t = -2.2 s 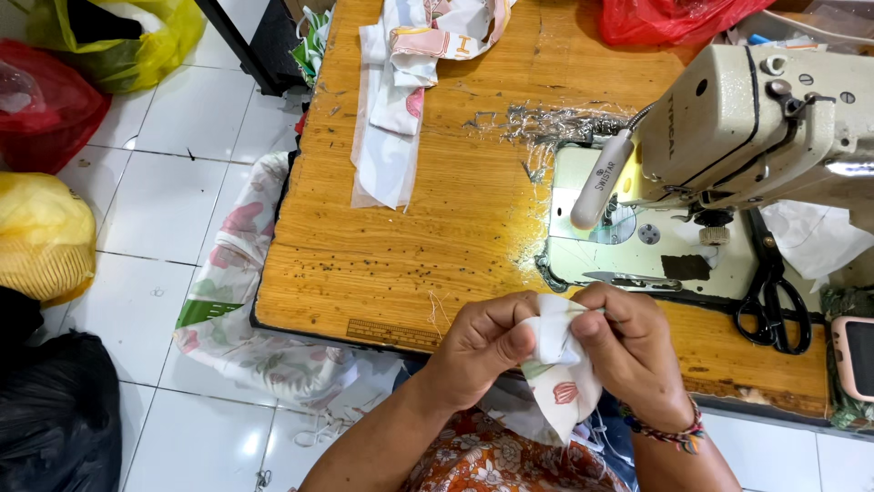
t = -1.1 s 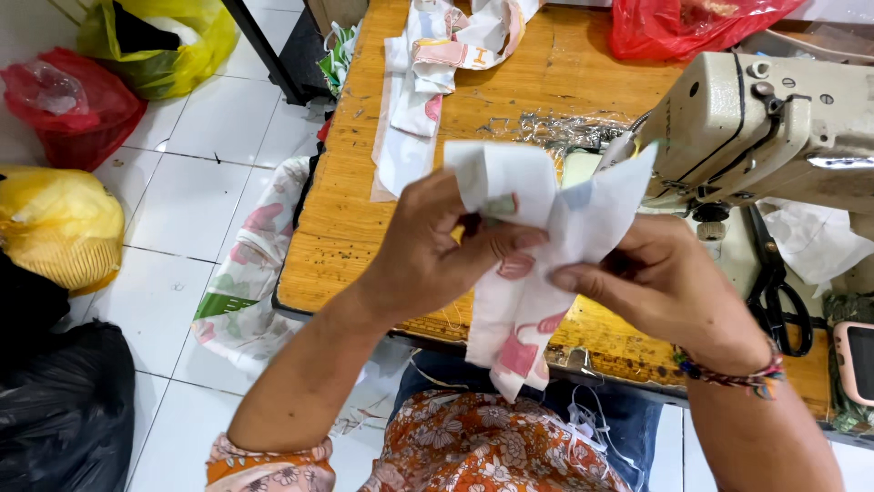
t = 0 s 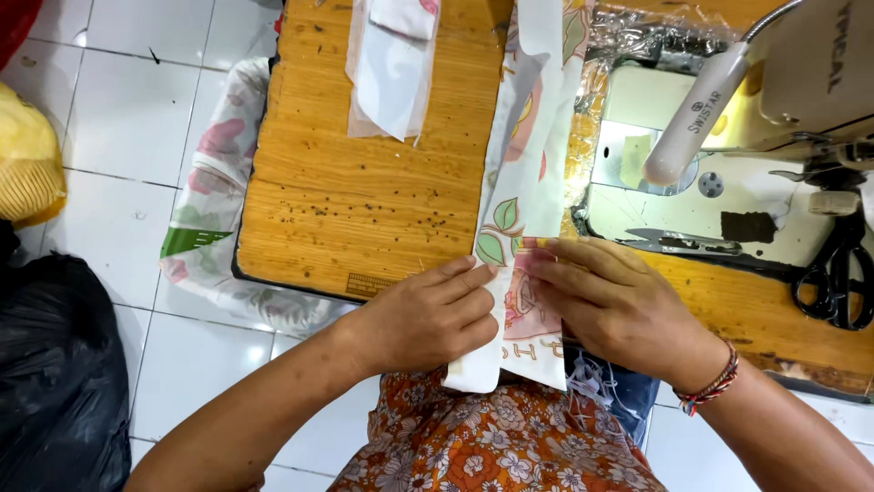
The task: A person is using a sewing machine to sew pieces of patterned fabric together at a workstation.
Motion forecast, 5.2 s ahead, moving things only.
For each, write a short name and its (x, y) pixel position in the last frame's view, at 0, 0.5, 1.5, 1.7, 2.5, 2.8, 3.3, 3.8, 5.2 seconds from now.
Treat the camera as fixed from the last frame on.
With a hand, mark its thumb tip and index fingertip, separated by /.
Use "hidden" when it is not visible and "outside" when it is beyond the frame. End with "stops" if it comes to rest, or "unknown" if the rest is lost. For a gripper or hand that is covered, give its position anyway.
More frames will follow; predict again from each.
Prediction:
long white patterned fabric strip: (526, 191) (519, 172) (517, 169) (522, 152) (524, 134) (503, 153) (491, 161) (491, 154) (470, 181)
left hand: (486, 318)/(484, 316) (495, 315)/(488, 260) (478, 396)/(493, 287) (536, 382)/(544, 255) (516, 389)/(547, 255) (557, 407)/(550, 256) (536, 334)/(533, 202) (514, 342)/(516, 216) (508, 322)/(507, 190)
right hand: (551, 295)/(536, 291) (511, 272)/(521, 245) (507, 213)/(514, 211) (538, 187)/(523, 198) (520, 160)/(524, 159) (513, 233)/(514, 214) (519, 242)/(516, 220) (490, 208)/(500, 187) (522, 191)/(485, 193)

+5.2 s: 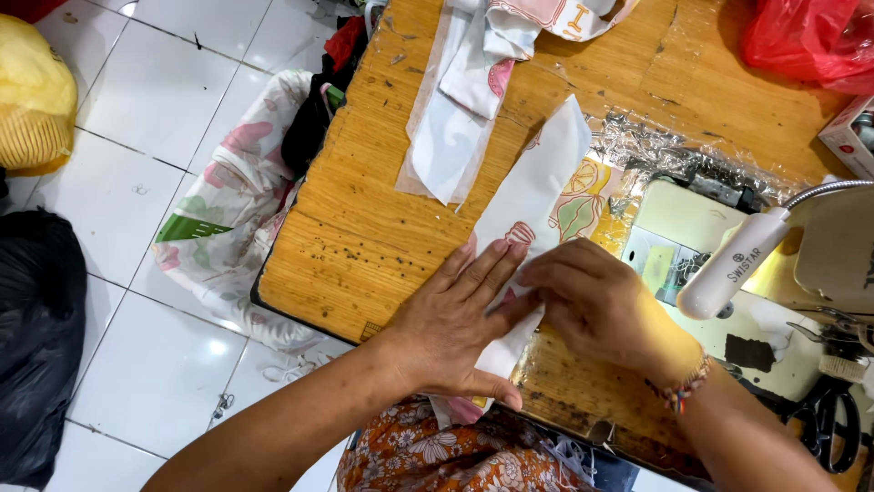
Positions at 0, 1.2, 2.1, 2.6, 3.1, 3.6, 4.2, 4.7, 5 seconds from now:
long white patterned fabric strip: (508, 267) (468, 323) (475, 320) (478, 316) (469, 307) (467, 303) (456, 322) (389, 351) (503, 371)
left hand: (518, 408)/(541, 282) (550, 397)/(581, 283) (477, 417)/(531, 315) (477, 414)/(533, 314) (468, 391)/(494, 344) (458, 455)/(502, 357) (477, 388)/(494, 359) (188, 349)/(174, 360) (543, 234)/(609, 207)
right hand: (558, 290)/(523, 285) (521, 371)/(516, 351) (495, 286)/(517, 263) (500, 275)/(534, 233) (525, 235)/(534, 231) (472, 339)/(494, 305) (500, 391)/(492, 311) (452, 374)/(462, 380) (511, 490)/(491, 453)

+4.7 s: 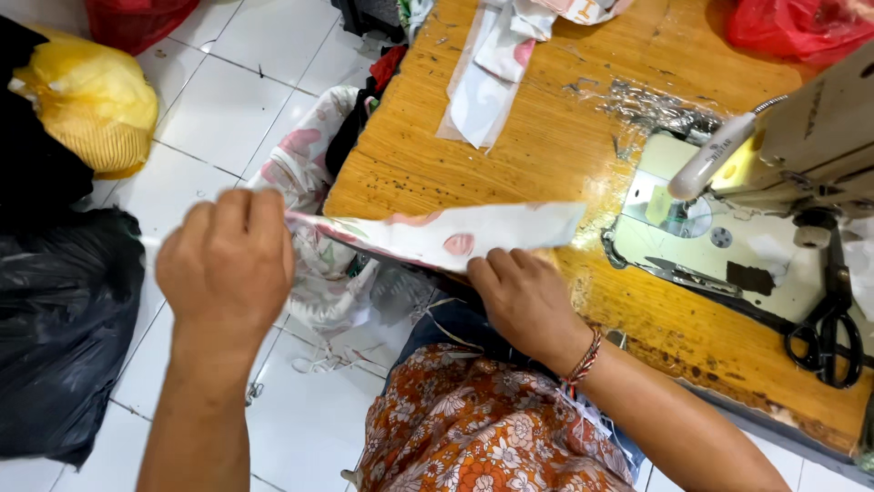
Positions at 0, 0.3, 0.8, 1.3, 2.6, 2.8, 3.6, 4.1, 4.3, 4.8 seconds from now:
long white patterned fabric strip: (430, 235) (521, 255) (591, 264) (579, 302) (620, 300) (636, 293) (619, 313) (644, 295) (645, 295) (664, 290)
small metal thread snips: (691, 276) (691, 276) (744, 263) (784, 263) stops
left hand: (291, 198)/(279, 208) (553, 147)/(603, 113) (592, 393)/(616, 316) (632, 257)/(626, 202) (654, 259)/(663, 241) (644, 276)/(661, 254) (647, 275)/(661, 252) (667, 249)/(691, 220) (671, 250)/(690, 221) (687, 241)/(697, 216)
right hand: (478, 276)/(487, 283) (527, 354)/(510, 338) (738, 285)/(738, 264) (632, 303)/(642, 269) (664, 298)/(672, 266) (685, 268)/(679, 239) (683, 276)/(670, 255) (709, 283)/(676, 245) (722, 276)/(683, 237) (710, 265)/(707, 218)

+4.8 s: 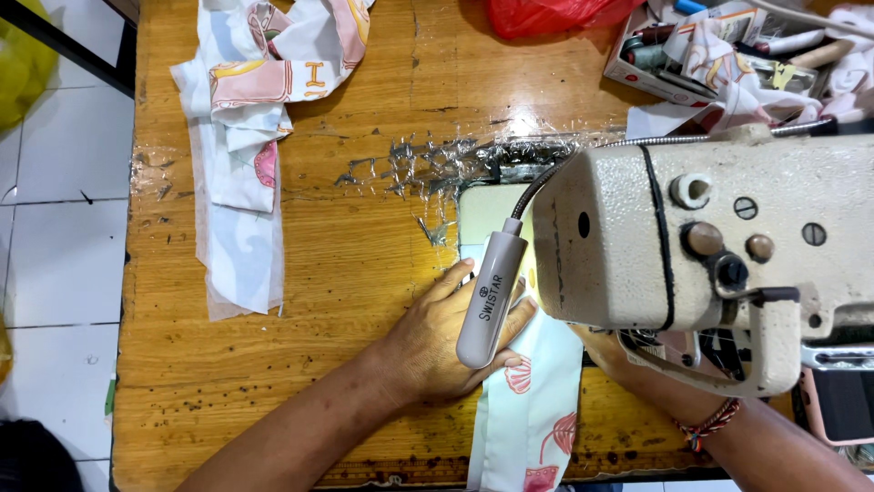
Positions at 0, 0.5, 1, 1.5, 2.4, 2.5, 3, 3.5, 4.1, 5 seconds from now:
long white patterned fabric strip: (530, 410) (532, 411) (526, 414) (538, 414) (538, 405) (538, 405) (537, 403) (532, 395) (527, 371) (531, 395)
left hand: (523, 363)/(531, 300) (525, 362)/(530, 300) (466, 417)/(475, 388) (479, 468)/(484, 422) (492, 473)/(487, 374) (493, 485)/(500, 377) outside/(528, 381) (500, 473)/(521, 371) (494, 430)/(517, 339) outside/(492, 432)
right hand: (577, 323)/(551, 275) (571, 314)/(569, 288) outside/(530, 466) outside (544, 420)/(545, 358) (544, 422)/(541, 356) (555, 424)/(539, 371) (552, 416)/(536, 363) (554, 391)/(534, 325) outside/(539, 490)

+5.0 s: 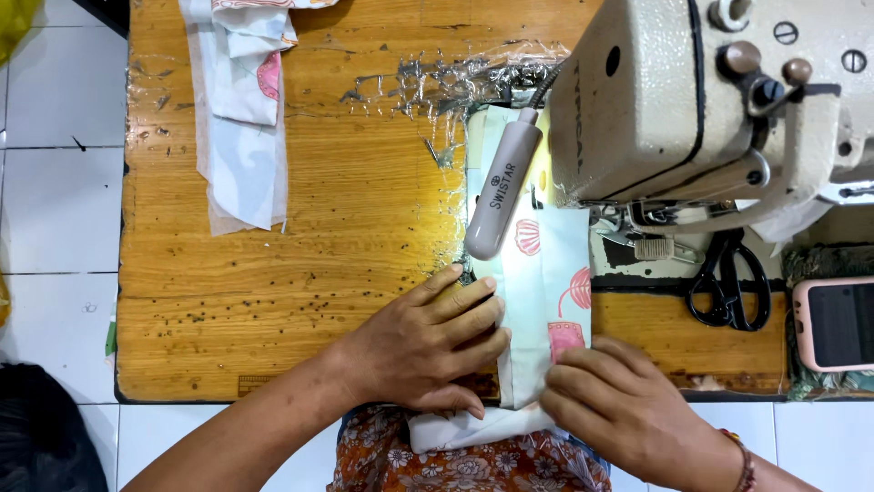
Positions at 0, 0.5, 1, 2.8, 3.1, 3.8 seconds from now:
long white patterned fabric strip: (539, 303) (549, 320) (550, 316) (537, 253) (538, 260) (537, 243)
left hand: (488, 418)/(499, 336) (484, 425)/(505, 344) (494, 394)/(508, 301) (510, 318)/(534, 230) (507, 312)/(530, 230) (496, 377)/(522, 291)
right hand: (556, 413)/(542, 394) outside/(590, 471) (553, 344)/(553, 297) (638, 200)/(564, 200) (650, 200)/(577, 190) (572, 323)/(555, 300)

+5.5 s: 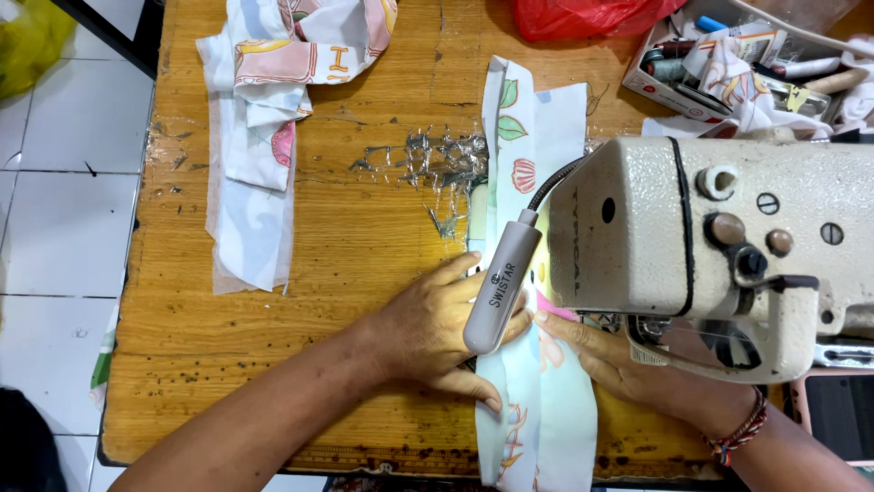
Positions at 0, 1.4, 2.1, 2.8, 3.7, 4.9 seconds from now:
long white patterned fabric strip: (535, 294) (540, 286) (534, 238) (530, 230) (533, 209) (529, 163)
left hand: (502, 410)/(526, 318) (512, 482)/(535, 373) (505, 414)/(530, 319) (502, 466)/(497, 367) (511, 470)/(537, 365) (572, 339)/(529, 331)
right hand: (637, 291)/(559, 292) (604, 399)/(548, 380) (602, 357)/(550, 324) (594, 400)/(554, 379) (569, 429)/(550, 363) (578, 327)/(567, 308)

